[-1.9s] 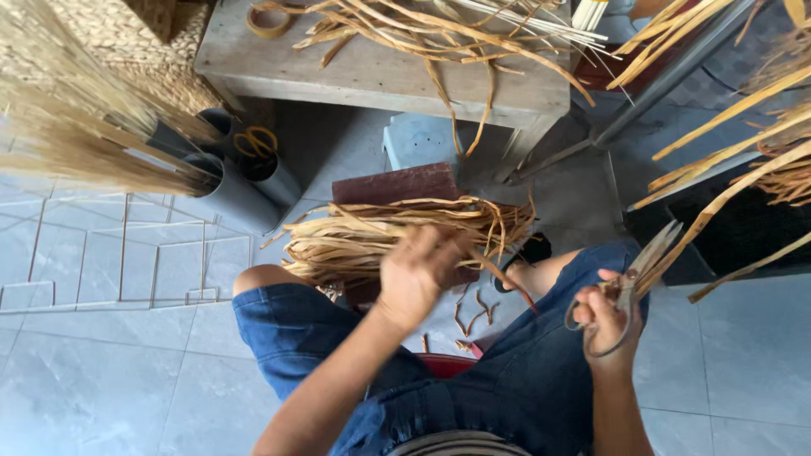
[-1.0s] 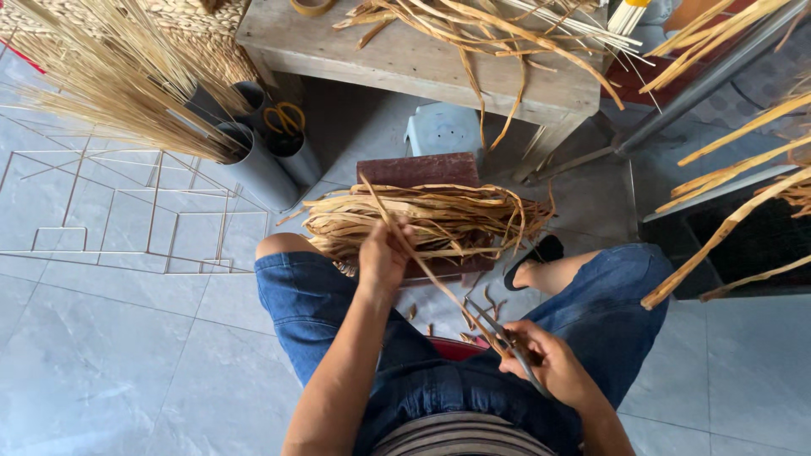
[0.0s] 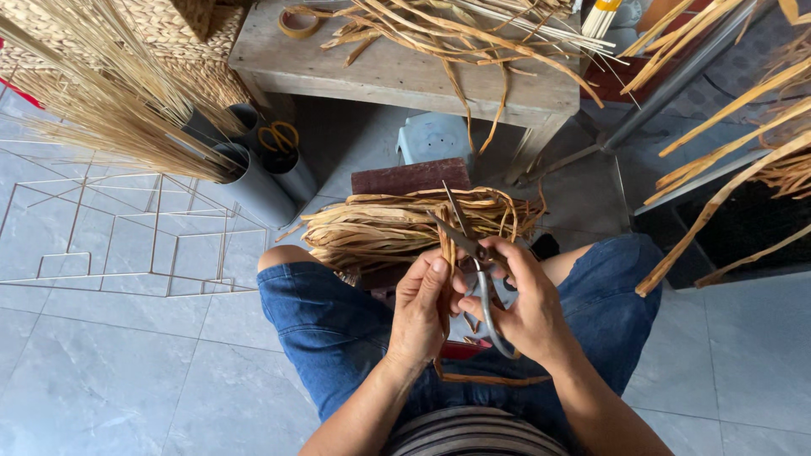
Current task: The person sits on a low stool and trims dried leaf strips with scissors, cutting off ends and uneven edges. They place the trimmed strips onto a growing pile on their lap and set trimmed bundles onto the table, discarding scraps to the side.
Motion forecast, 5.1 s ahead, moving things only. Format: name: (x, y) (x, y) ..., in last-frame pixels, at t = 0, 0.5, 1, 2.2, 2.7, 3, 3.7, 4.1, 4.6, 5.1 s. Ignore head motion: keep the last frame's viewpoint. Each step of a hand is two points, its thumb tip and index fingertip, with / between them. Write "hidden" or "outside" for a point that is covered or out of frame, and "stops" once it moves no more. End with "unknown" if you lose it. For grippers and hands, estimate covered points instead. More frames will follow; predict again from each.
metal scissors: (479, 257) (481, 264) (441, 313) (489, 291) (492, 294) (512, 273) (651, 260) (637, 252) (626, 255) (610, 256)
dried leaf strip: (440, 367) (440, 369) (436, 318) (430, 406) (441, 398) (433, 397) outside hidden hidden hidden
left hand: (438, 263)/(459, 256) (449, 272)/(471, 271) (370, 254)/(394, 246) (438, 267)/(428, 262) (458, 287)/(448, 280) (457, 287)/(448, 284) outside (399, 127)/(398, 123) (387, 193)/(392, 182) (404, 182)/(403, 175)
right hand: (459, 303)/(487, 241) (461, 304)/(486, 250) (433, 333)/(441, 296) (479, 336)/(490, 285) (483, 330)/(484, 288) (507, 299)/(499, 285) (638, 263)/(626, 254) (624, 259)/(615, 248) (608, 262)/(605, 252) (585, 265)/(593, 250)

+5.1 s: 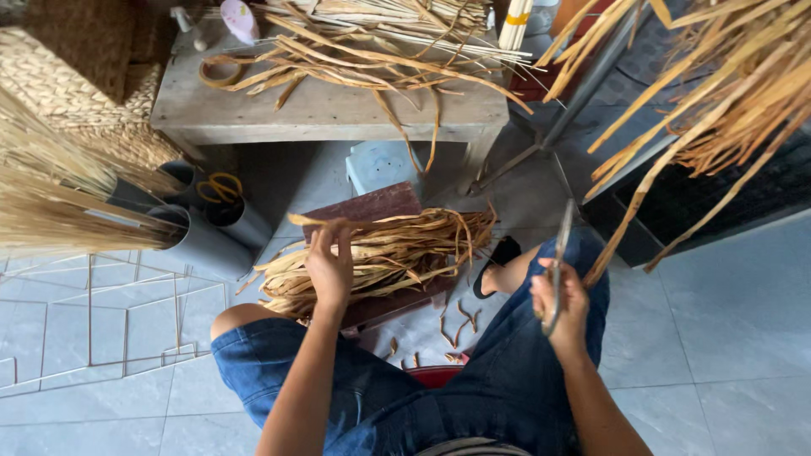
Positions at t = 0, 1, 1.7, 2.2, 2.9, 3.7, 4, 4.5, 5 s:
metal scissors: (556, 269) (471, 375) (501, 321) (448, 331) (454, 336) (431, 407) (418, 402) (448, 354) (441, 324)
dried leaf strip: (361, 224) (395, 346) (444, 395) (429, 412) (439, 400) outside outside outside outside
left hand: (344, 230)/(342, 224) (281, 292)/(273, 262) (365, 323)/(374, 302) (417, 348)/(424, 337) (399, 346)/(409, 340) (395, 345)/(417, 340) (389, 333)/(405, 319) (385, 335)/(376, 319) (387, 358)/(391, 339)
right hand: (535, 281)/(540, 265) (478, 408)/(467, 365) (488, 362)/(496, 307) (439, 386)/(450, 318) (437, 385)/(446, 330) (428, 391)/(430, 377) (423, 401)/(405, 375) (446, 398)/(438, 347) (436, 372)/(441, 319)

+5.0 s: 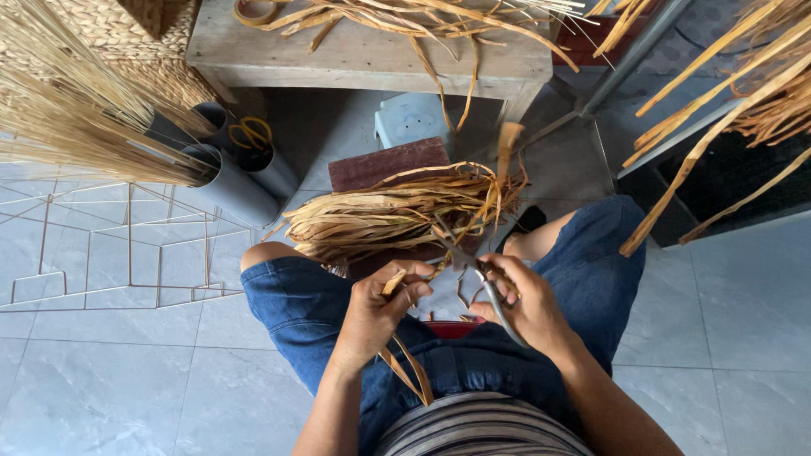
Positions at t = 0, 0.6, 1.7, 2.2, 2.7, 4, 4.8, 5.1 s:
metal scissors: (479, 266) (502, 263) (604, 207) (589, 204) (587, 210) (490, 285) (481, 248) (468, 255)
dried leaf strip: hidden hidden hidden (391, 171) (337, 193) (399, 242) (436, 315) (428, 318)
left hand: (426, 288)/(430, 271) (415, 290)/(420, 275) outside (374, 169)/(382, 165) (365, 197)/(369, 192) (319, 196)/(335, 179) (415, 238)/(426, 226) (428, 241)/(416, 234)
right hand: (470, 311)/(479, 261) (488, 300)/(497, 259) (594, 215)/(582, 208) (576, 213)/(568, 205) (571, 219)/(567, 208) (498, 304)/(495, 274) (474, 294)/(489, 234) (456, 302)/(469, 238)

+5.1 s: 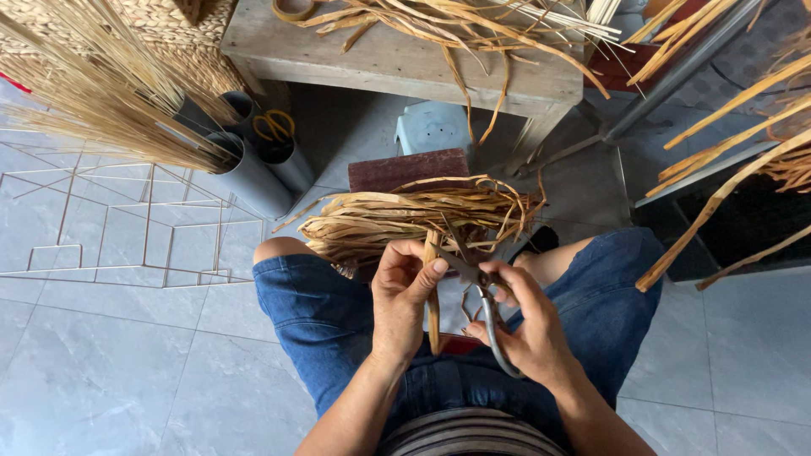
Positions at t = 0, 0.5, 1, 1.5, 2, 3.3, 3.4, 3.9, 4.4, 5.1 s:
metal scissors: (482, 281) (479, 288) (482, 293) (472, 312) (501, 282) (523, 279) (549, 272) (628, 266) (629, 261) (585, 258)
dried leaf strip: (435, 342) (470, 344) (466, 349) (454, 308) (393, 361) (402, 362) (407, 358) outside (470, 21) (457, 39)
left hand: (443, 264)/(431, 255) (456, 281)/(446, 269) (455, 279)/(450, 269) (426, 285)/(420, 277) (303, 255)/(297, 236) (452, 279)/(451, 271) (466, 288)/(463, 271) outside (382, 144)/(377, 145) (436, 226)/(424, 228)
right hand: (464, 328)/(484, 264) (462, 335)/(481, 270) (467, 327)/(477, 280) (452, 325)/(462, 285) (498, 292)/(513, 270) (517, 307)/(512, 280) (544, 292)/(538, 269) (610, 275)/(610, 259) (614, 271)/(613, 253) (552, 275)/(571, 248)

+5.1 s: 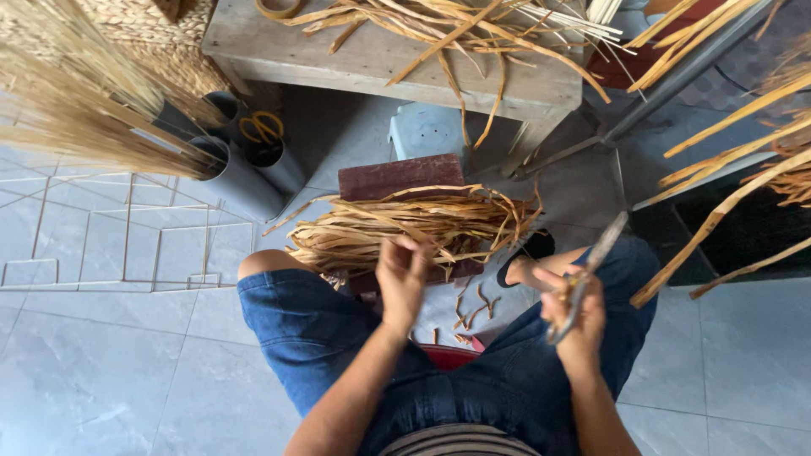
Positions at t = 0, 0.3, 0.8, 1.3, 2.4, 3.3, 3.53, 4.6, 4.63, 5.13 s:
metal scissors: (582, 279) (478, 293) (508, 337) (532, 313) (512, 301) (476, 310) (468, 326) (435, 332) (445, 328) (439, 394)
dried leaf strip: (412, 247) (427, 261) (421, 299) (443, 363) (444, 403) (444, 388) (439, 390) (366, 333) (360, 333) (410, 386)
left hand: (427, 243)/(414, 246) (445, 282)/(448, 265) (320, 233)/(340, 209) (384, 280)/(394, 265) (438, 331)/(438, 319) (418, 312)/(425, 295) (422, 314)/(427, 303) (252, 333)/(259, 313) (215, 337)/(225, 318) (431, 312)/(447, 306)
right hand: (547, 295)/(567, 268) (466, 316)/(475, 285) (505, 364)/(504, 337) (515, 350)/(530, 299) (478, 338)/(491, 288) (458, 358)/(478, 287) (450, 377)/(468, 307) (444, 353)/(442, 320) (452, 348)/(451, 315) (442, 381)/(438, 369)

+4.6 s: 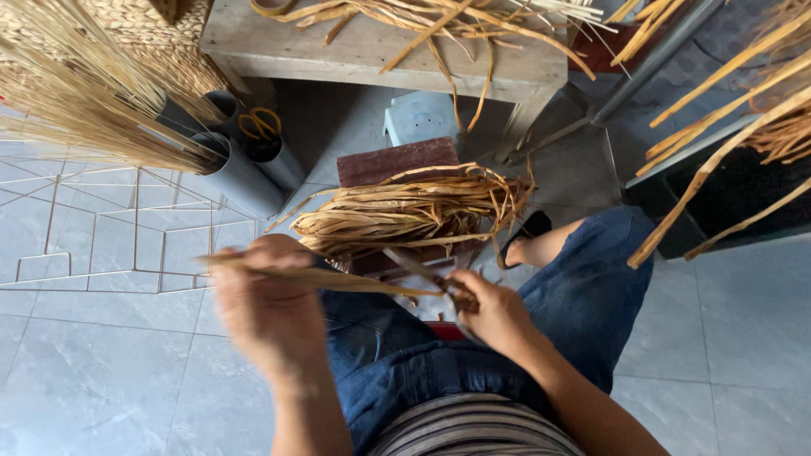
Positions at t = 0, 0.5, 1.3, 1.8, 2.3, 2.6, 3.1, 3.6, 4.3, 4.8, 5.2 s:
metal scissors: (447, 288) (445, 340) (505, 270) (616, 235) (628, 229) (626, 227) (617, 227) (609, 227) (487, 289) (502, 279) (486, 259)
dried leaf strip: (367, 285) (417, 336) (408, 341) (395, 324) hidden hidden hidden hidden hidden hidden hidden
dried leaf strip: hidden hidden hidden hidden hidden hidden (366, 185) (355, 168) (380, 235) (400, 273) (429, 304)
left hand: (234, 275)/(243, 260) (433, 266)/(448, 263) (451, 268)/(456, 259) (456, 226)/(436, 227) outside (364, 119)/(363, 113) (350, 188)/(356, 177) (364, 174)/(363, 161) (320, 208)/(291, 184) (339, 222)/(353, 205) (386, 237)/(407, 234)
right hand: (455, 307)/(452, 274) (447, 332)/(442, 315) (495, 298)/(493, 266) (601, 245)/(593, 236) (623, 235)/(606, 229) (619, 234)/(604, 226) (611, 234)/(599, 224) (584, 238)/(589, 218) (476, 311)/(479, 277) (496, 306)/(503, 273) (474, 300)/(486, 248)

